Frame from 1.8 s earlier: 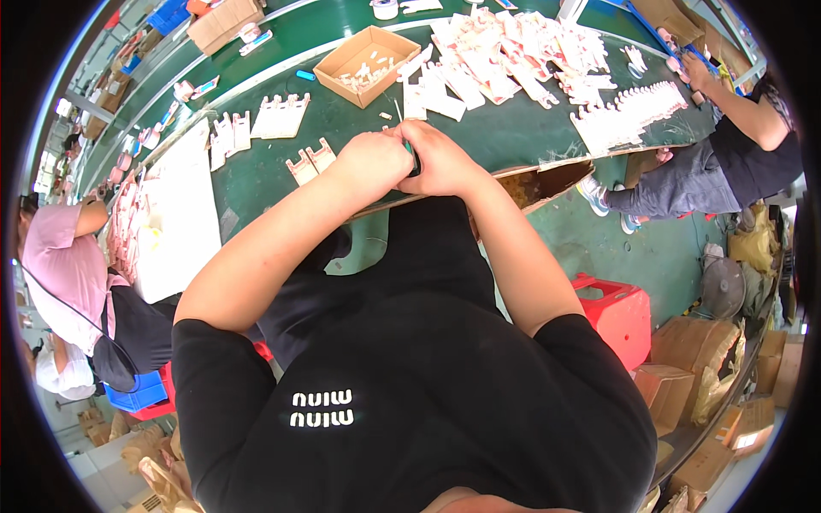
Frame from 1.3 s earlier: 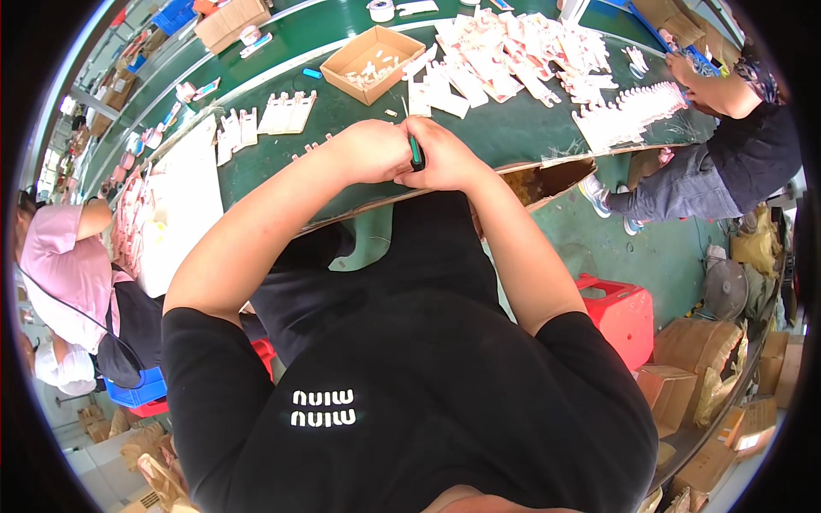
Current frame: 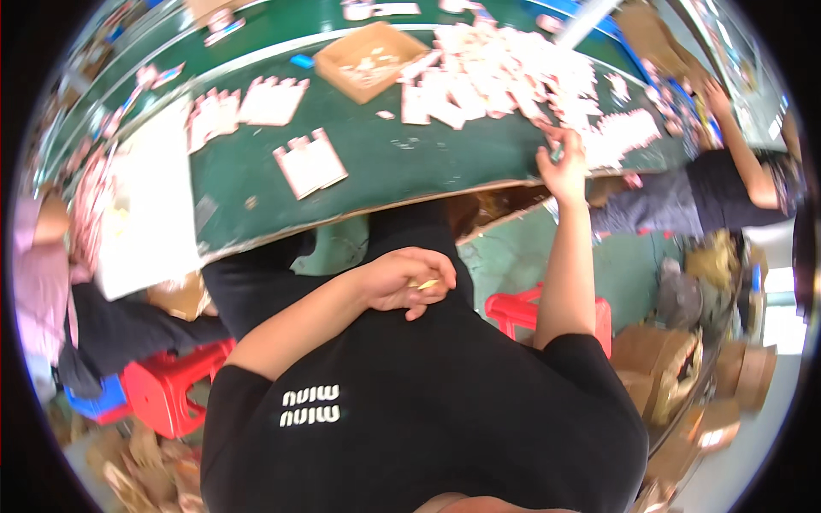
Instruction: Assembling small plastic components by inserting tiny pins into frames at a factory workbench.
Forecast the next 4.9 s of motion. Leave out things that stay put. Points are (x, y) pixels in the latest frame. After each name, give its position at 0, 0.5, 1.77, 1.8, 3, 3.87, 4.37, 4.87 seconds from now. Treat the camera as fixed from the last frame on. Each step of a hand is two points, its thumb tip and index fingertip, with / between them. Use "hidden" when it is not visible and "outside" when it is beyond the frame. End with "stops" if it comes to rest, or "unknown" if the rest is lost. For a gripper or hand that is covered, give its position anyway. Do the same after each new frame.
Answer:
green-handled screwdriver: (557, 151) (339, 152) (364, 162) (367, 162) (334, 145) (320, 164) (320, 166) (374, 176)
pink plastic frame: (325, 159) (315, 163) (353, 176) (353, 174) hidden hidden hidden hidden
pink plastic frame: (296, 171) (296, 171) (296, 171) (296, 171) (296, 171) (300, 159) (301, 153) (358, 172)
bunch of yellow paper scraps: (427, 283) (379, 267) hidden hidden (359, 274) hidden hidden (280, 183)
left hand: (429, 282)/(444, 283) (396, 256)/(394, 275) (341, 182)/(339, 178) (342, 174)/(339, 169) (359, 239)/(363, 273) (304, 189)/(297, 195) (306, 189)/(298, 191) (267, 179)/(266, 186)
right hand: (546, 149)/(555, 140) (329, 186)/(334, 145) (355, 195)/(356, 155) (357, 196)/(357, 155) (327, 174)/(329, 140) (324, 185)/(307, 155) (313, 189)/(304, 155) (370, 193)/(364, 154)

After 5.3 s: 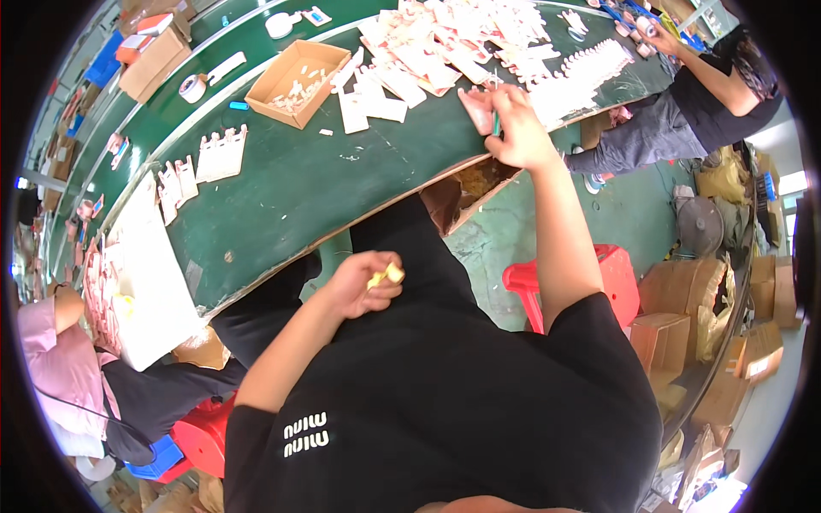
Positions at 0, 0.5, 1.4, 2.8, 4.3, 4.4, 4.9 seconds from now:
green-handled screwdriver: (496, 122) (415, 165) (442, 153) (309, 181) (338, 118) (329, 119) (328, 139)
pink plastic frame: (233, 153) (233, 153) (233, 153) (294, 192) (299, 198) stops
left hand: (385, 263)/(391, 269) (469, 195)/(471, 201) (458, 230)/(458, 226) (292, 212)/(291, 207) (283, 139)/(283, 124) (282, 138)/(284, 123) (275, 141)/(283, 128)
right hand: (491, 134)/(479, 98) (411, 162)/(411, 152) (426, 148)/(425, 146) (312, 205)/(299, 176) (305, 128)/(325, 117) (297, 130)/(317, 117) (296, 130)/(300, 129)

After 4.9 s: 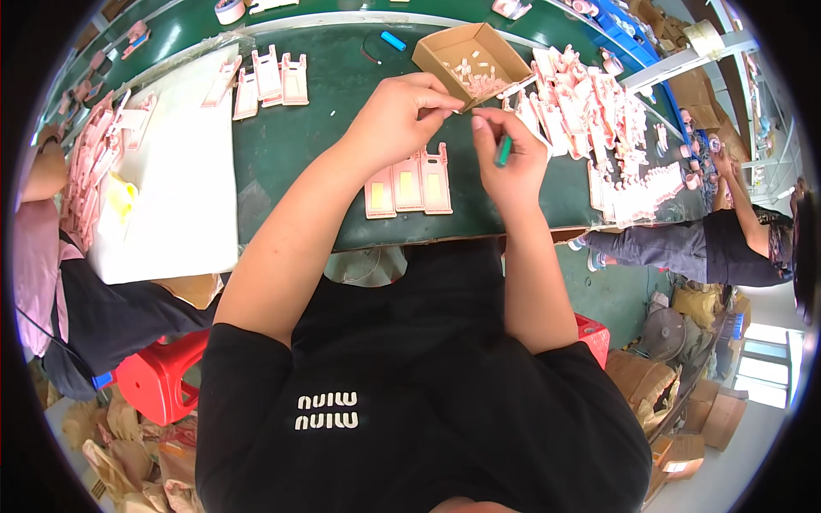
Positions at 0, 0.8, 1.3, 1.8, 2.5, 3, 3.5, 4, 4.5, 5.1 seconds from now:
green-handled screwdriver: (504, 149) (477, 161) (471, 179) (459, 183) (455, 192) (459, 194) (456, 194) (467, 189) (503, 212) (485, 214)
tiny plastic pin: (457, 110) (445, 133) hidden hidden hidden hidden hidden hidden hidden hidden
left hand: (443, 111)/(459, 104) (440, 126)/(444, 121) (433, 125)/(433, 120) (419, 175)/(424, 148) (421, 181)/(421, 161) (416, 175)/(416, 162) (420, 170)/(419, 164) (422, 173)/(416, 163) stops
right hand: (476, 118)/(480, 119) (452, 135)/(455, 130) (446, 159)/(450, 155) (437, 170)/(442, 166) (444, 177)/(445, 175) (440, 176)/(440, 171) (439, 175)/(440, 173) (446, 168)/(442, 164) (464, 182)/(459, 186) (459, 189)/(464, 189)

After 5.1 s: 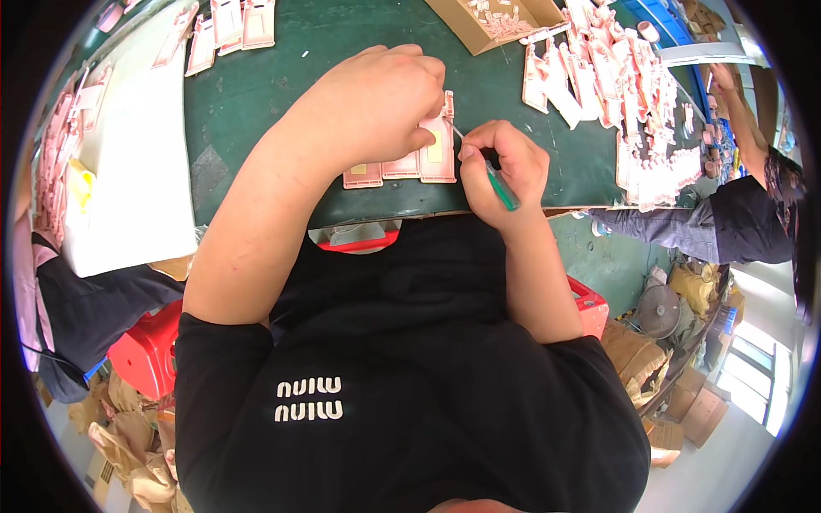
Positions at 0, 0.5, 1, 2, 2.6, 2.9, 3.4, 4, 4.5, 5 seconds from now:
green-handled screwdriver: (498, 185) (511, 177) (503, 172) (543, 159) (474, 138) (456, 122) (425, 106) (460, 83) (561, 139) (611, 178)
pink plastic frame: (437, 145) (438, 145) (438, 146) (448, 160) (441, 148) (432, 143) (436, 151) (442, 162) (583, 163) (610, 162)
yellow paper scrap: hidden hidden hidden hidden hidden hidden hidden (463, 143) (394, 261) (392, 215)
left hand: (414, 130)/(412, 114) (416, 128)/(416, 112) (417, 130)/(428, 112) (429, 141)/(434, 133) (428, 158)/(420, 140) (420, 149)/(410, 137) (396, 135)/(396, 123) (446, 145)/(447, 142) (387, 259)/(384, 256) (380, 209)/(383, 210)
right hand: (468, 150)/(474, 151) (472, 146)/(476, 147) (458, 144)/(463, 144) (527, 110)/(506, 98) (455, 145)/(457, 127) (436, 128)/(444, 115) (404, 129)/(423, 97) (402, 174)/(438, 125) (568, 184)/(579, 155) (603, 184)/(610, 159)

